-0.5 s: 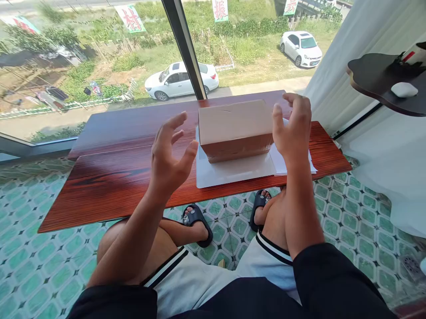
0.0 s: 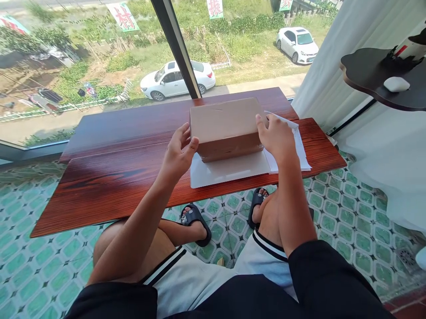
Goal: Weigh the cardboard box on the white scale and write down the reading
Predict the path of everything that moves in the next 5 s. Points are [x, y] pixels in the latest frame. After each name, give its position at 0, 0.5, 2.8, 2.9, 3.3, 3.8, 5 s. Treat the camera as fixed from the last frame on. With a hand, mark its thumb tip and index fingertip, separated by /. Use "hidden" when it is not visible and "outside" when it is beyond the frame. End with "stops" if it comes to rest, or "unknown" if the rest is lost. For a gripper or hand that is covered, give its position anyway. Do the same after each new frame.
brown cardboard box: [228, 128] [226, 128] [141, 137] [141, 137] [139, 139] [138, 146] [134, 149]
right hand: [258, 115]/[262, 125] [254, 111]/[261, 125] [180, 146]/[189, 131] [180, 147]/[189, 131] [177, 150]/[185, 132] [175, 153]/[176, 134] [168, 161]/[174, 137]

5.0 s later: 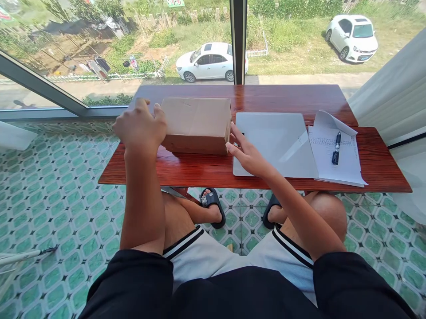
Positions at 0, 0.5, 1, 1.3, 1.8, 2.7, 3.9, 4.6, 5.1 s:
black marker pen: [336, 148] [336, 148] [336, 148] [336, 148] [327, 152] [373, 142] [372, 142] [375, 140] [350, 144]
right hand: [227, 144]/[229, 120] [278, 123]/[264, 104] [357, 121]/[344, 123] [346, 138]/[336, 134] [336, 146]/[328, 142] [342, 135]/[348, 145] [342, 135]/[347, 145] [345, 133]/[349, 144] [349, 134]/[351, 126]

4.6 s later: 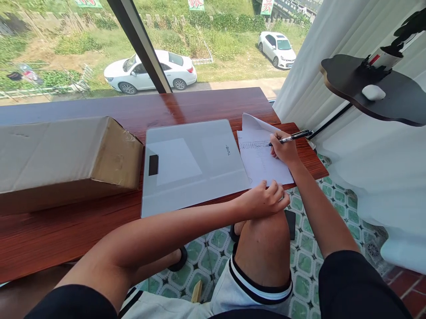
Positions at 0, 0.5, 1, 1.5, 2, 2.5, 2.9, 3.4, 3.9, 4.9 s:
brown cardboard box: [65, 163] [65, 163] [65, 163] [65, 163] [65, 163] [65, 163] [65, 163] [65, 163] [59, 165] [23, 166]
black marker pen: [292, 137] [275, 144] [262, 148] stops
left hand: [277, 200]/[283, 194] [277, 201]/[285, 195] [271, 204]/[279, 199] [190, 207]/[204, 201] [67, 189]/[81, 176] outside outside outside outside outside
right hand: [269, 134]/[276, 144] [273, 133]/[273, 126] [271, 139]/[261, 133] [278, 134]/[273, 132] [286, 133]/[284, 135] [287, 123]/[288, 124] [152, 104]/[157, 98] [90, 179]/[121, 147] [79, 181]/[108, 152] [72, 181]/[84, 154]

